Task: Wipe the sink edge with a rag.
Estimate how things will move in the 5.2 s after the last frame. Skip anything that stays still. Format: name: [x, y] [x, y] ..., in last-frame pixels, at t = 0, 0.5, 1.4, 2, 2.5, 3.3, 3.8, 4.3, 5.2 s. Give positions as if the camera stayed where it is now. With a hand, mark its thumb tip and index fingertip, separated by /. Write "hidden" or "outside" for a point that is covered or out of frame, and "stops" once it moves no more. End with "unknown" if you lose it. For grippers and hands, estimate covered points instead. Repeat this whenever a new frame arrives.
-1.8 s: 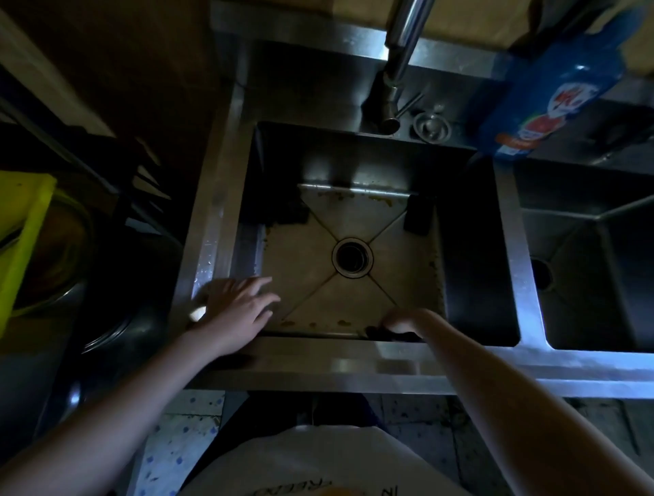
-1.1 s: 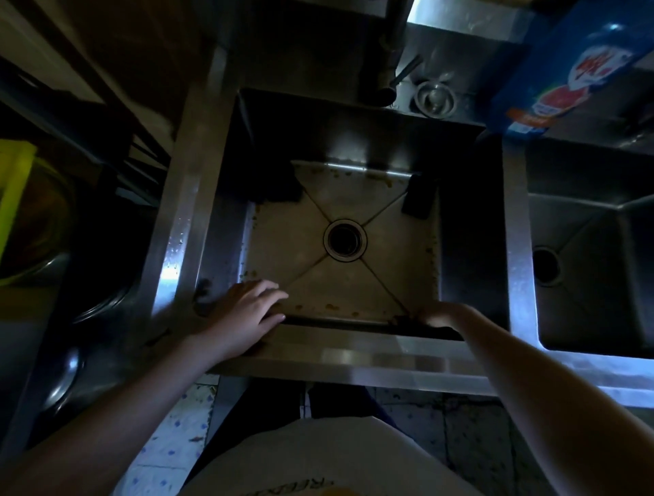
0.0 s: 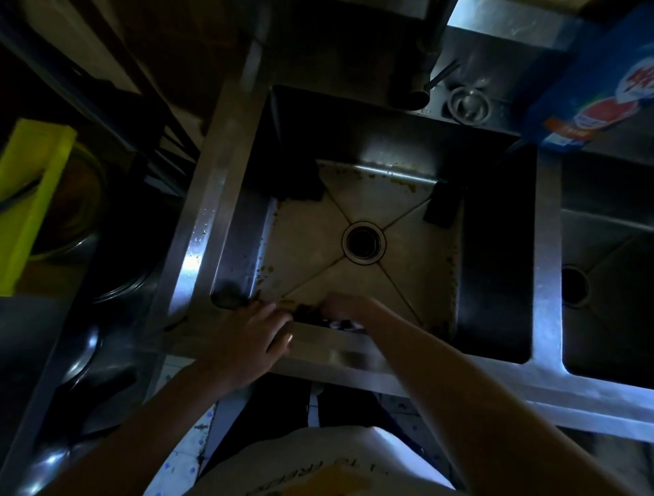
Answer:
dark rag: [317, 316] [419, 332] [389, 327] [273, 305] [244, 260] [251, 252] [260, 215] [268, 184] [266, 196]
left hand: [291, 337]/[288, 327] [284, 323]/[290, 320] [224, 304]/[237, 287] [191, 273]/[205, 252] [192, 246]/[209, 225] [220, 183]/[233, 163] [224, 160]/[237, 142] [230, 166]/[242, 150] [244, 133]/[256, 114]
right hand: [316, 310]/[323, 320] [413, 331]/[416, 322] [387, 325]/[385, 340] [274, 299]/[272, 302] [241, 244]/[236, 248] [254, 243]/[253, 240] [256, 208]/[255, 207] [263, 176]/[263, 170] [262, 192]/[263, 184]

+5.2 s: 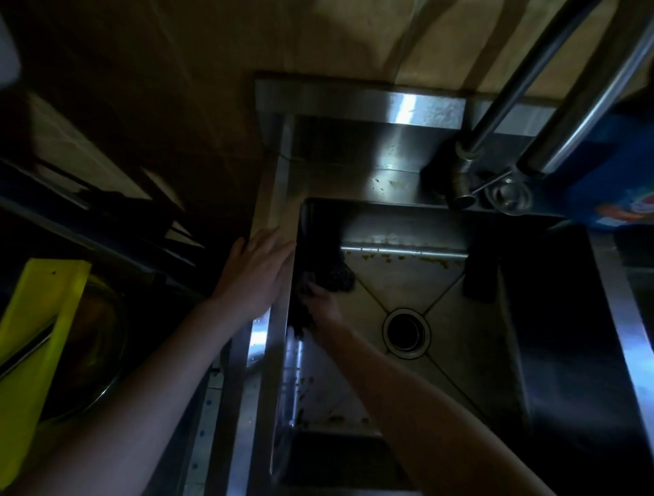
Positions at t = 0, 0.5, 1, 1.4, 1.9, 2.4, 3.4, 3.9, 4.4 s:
dark rag: [301, 305] [377, 234] [398, 180] [340, 188] [369, 218] [402, 234] [434, 239] [376, 243] [428, 235]
left hand: [286, 260]/[294, 236] [294, 241]/[299, 217] [293, 236]/[297, 215] [296, 240]/[301, 216] [299, 243]/[301, 217] [307, 256]/[301, 222] [322, 240]/[318, 202] [309, 234]/[303, 199] [308, 237]/[303, 203]
right hand: [298, 303]/[296, 290] [382, 241]/[374, 217] [415, 190]/[413, 166] [353, 213]/[337, 184] [380, 237]/[362, 232] [423, 256]/[418, 255] [456, 252]/[443, 254] [391, 251]/[367, 246] [453, 249]/[441, 261]

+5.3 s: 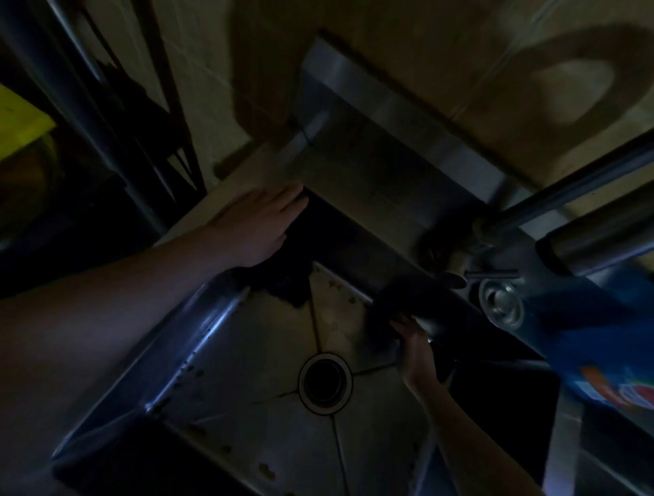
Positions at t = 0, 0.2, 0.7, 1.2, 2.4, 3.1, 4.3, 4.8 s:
dark rag: [393, 319] [388, 326] [337, 289] [341, 289] [388, 321] [390, 339] [298, 351] [285, 348]
dark steel wool scrubber: [289, 283] [289, 283] [289, 283] [289, 283] [289, 283] [289, 283] [282, 297] [260, 300]
left hand: [283, 236]/[304, 194] [286, 229]/[307, 189] [280, 227]/[301, 193] [286, 225]/[304, 190] [286, 229]/[304, 190] [286, 232]/[302, 193] [291, 231]/[306, 188] [244, 251]/[262, 210]
right hand: [400, 340]/[392, 321] [387, 340]/[388, 321] [329, 309]/[336, 282] [328, 307]/[342, 286] [383, 347]/[395, 320] [380, 357]/[403, 338] [305, 373]/[294, 339] [288, 369]/[297, 332]

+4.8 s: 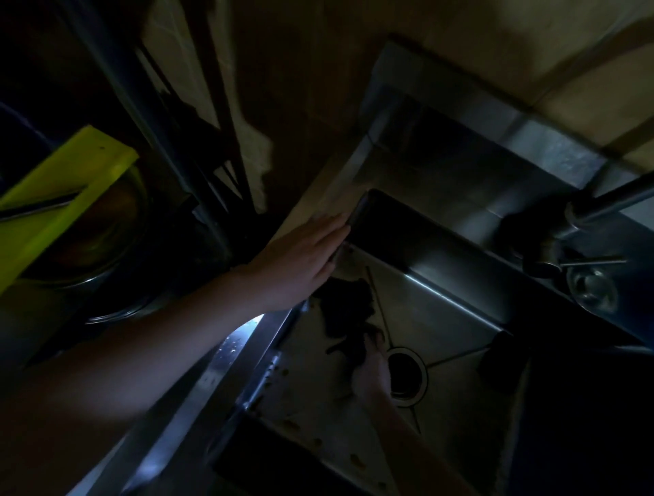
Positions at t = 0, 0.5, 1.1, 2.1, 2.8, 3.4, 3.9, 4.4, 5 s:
dark rag: [360, 346] [347, 343] [314, 302] [300, 352] [306, 330] [302, 319] [291, 347] [299, 358] [299, 358]
dark steel wool scrubber: [345, 303] [344, 276] [344, 276] [344, 276] [344, 276] [344, 276] [344, 276] [345, 285] [348, 280]
left hand: [336, 258]/[348, 218] [305, 269]/[310, 247] [293, 278]/[306, 237] [271, 311]/[283, 266] stops
right hand: [367, 366]/[368, 329] [363, 369]/[363, 333] [329, 319]/[326, 288] [326, 371]/[313, 333] [327, 336]/[323, 309] [317, 334]/[328, 281] [311, 352]/[314, 310] [307, 305]/[320, 289] [324, 290]/[323, 289]

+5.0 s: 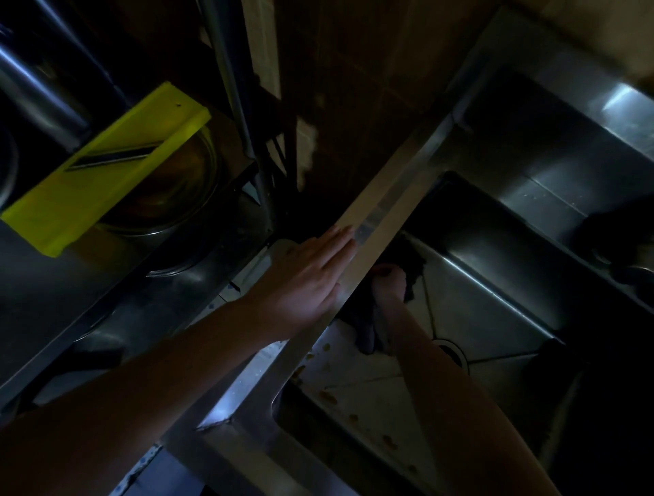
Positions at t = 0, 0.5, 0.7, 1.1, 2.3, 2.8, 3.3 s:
dark rag: [366, 327] [363, 309] [362, 318] [332, 367] [314, 401] [328, 398] [343, 396]
left hand: [342, 280]/[356, 239] [338, 284]/[354, 242] [341, 281]/[357, 238] [339, 281]/[356, 238] [309, 340]/[322, 308] [286, 346]/[311, 316] [292, 357]/[308, 322]
right hand: [374, 272]/[372, 271] [356, 321]/[374, 292] [355, 334]/[365, 299] [341, 375]/[330, 340] [321, 381]/[314, 363] unknown

